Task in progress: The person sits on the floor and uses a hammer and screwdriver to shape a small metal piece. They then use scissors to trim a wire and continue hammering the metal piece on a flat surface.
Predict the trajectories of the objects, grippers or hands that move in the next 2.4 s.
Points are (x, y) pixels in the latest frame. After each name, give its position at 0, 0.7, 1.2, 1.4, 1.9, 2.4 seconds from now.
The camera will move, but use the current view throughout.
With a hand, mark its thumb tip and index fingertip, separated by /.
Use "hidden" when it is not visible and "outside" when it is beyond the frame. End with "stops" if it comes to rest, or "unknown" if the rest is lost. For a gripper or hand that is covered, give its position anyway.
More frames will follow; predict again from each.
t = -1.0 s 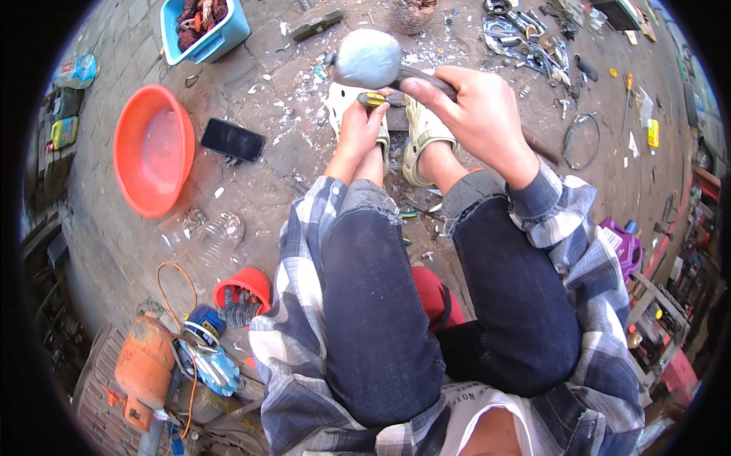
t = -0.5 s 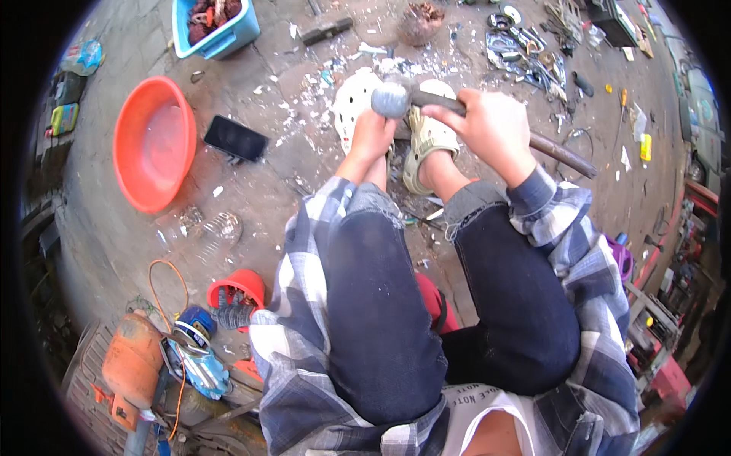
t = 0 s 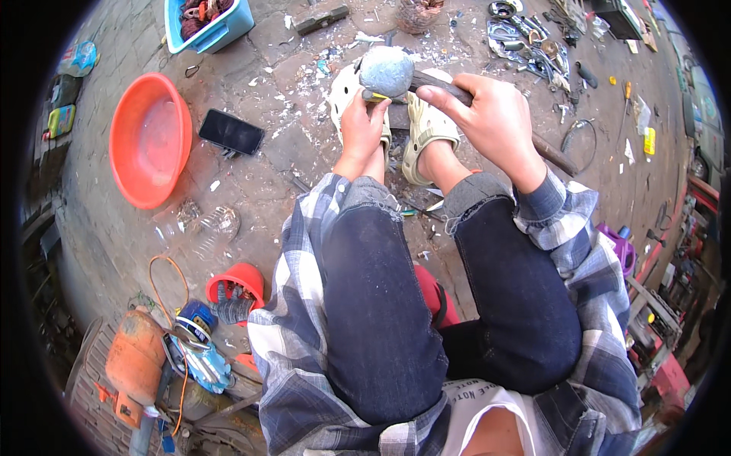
steel sledge hammer with dark handle: (409, 79) (400, 77) (411, 80) (384, 94) (433, 75) (493, 126)
left hand: (386, 102)/(378, 95) (393, 102)/(386, 89) (395, 104)/(391, 94) (392, 105)/(389, 92) (400, 106)/(396, 97) (389, 100)/(384, 92)
right hand: (419, 95)/(456, 101) (409, 97)/(443, 98) (418, 101)/(455, 105) (396, 112)/(436, 105) (437, 90)/(459, 102) (496, 141)/(494, 163)

